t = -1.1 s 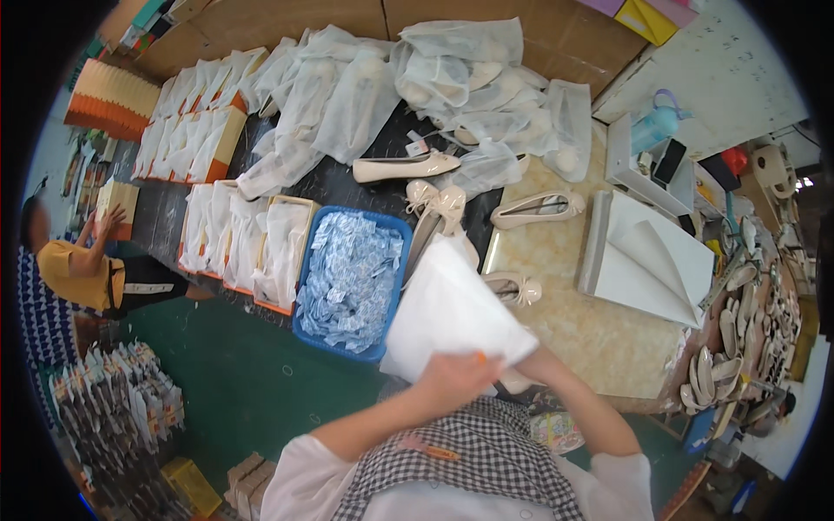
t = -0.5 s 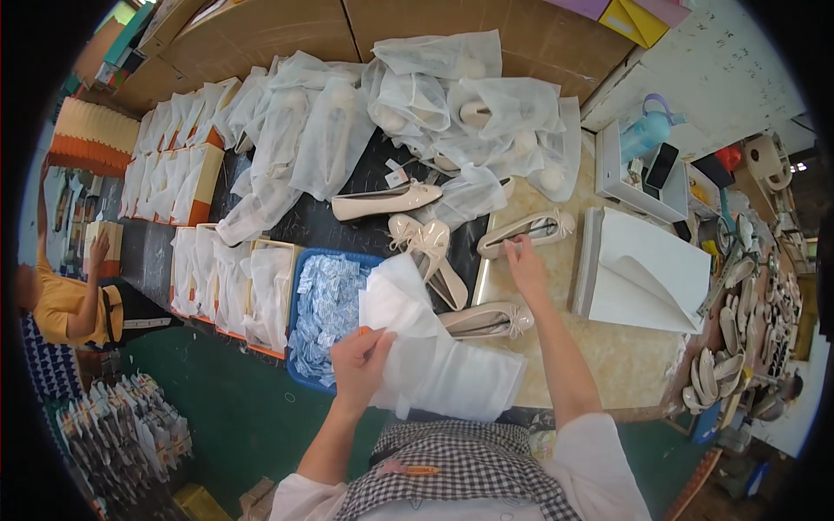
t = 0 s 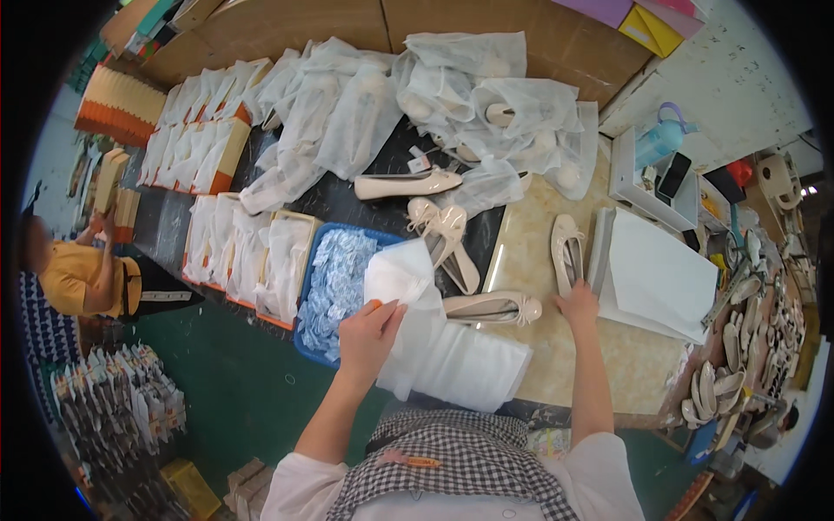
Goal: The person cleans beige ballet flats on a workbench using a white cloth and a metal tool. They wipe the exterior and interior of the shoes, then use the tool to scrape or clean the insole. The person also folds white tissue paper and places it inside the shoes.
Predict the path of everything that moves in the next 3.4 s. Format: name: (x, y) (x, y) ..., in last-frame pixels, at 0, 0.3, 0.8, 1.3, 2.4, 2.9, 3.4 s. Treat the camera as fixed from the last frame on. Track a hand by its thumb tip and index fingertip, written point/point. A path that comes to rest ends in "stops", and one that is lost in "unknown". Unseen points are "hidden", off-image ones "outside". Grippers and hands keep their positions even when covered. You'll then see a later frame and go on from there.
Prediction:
bunch of white fabric shoe bags: (404, 300) (391, 296) (312, 321) (335, 323) (347, 301) (408, 311) (407, 342)
beige ballet flat: (567, 255) (498, 336) (271, 84) (271, 84) hidden hidden hidden
beige ballet flat: (442, 237) (442, 237) (442, 237) (463, 245) (304, 62) stops
beige ballet flat: (450, 253) (450, 253) (450, 253) (450, 253) (438, 232) (426, 228) (452, 75)
left hand: (402, 309)/(398, 304) (403, 306)/(399, 300) (312, 331)/(314, 347) (352, 322)/(351, 318) (351, 308)/(348, 302) (410, 359)/(412, 353) (391, 337)/(387, 333)
right hand: (555, 284)/(569, 280) (546, 362)/(544, 340) (341, 336)/(335, 317) (456, 265)/(473, 267) (465, 273)/(464, 251) (441, 316)/(433, 291) (476, 320)/(479, 320)

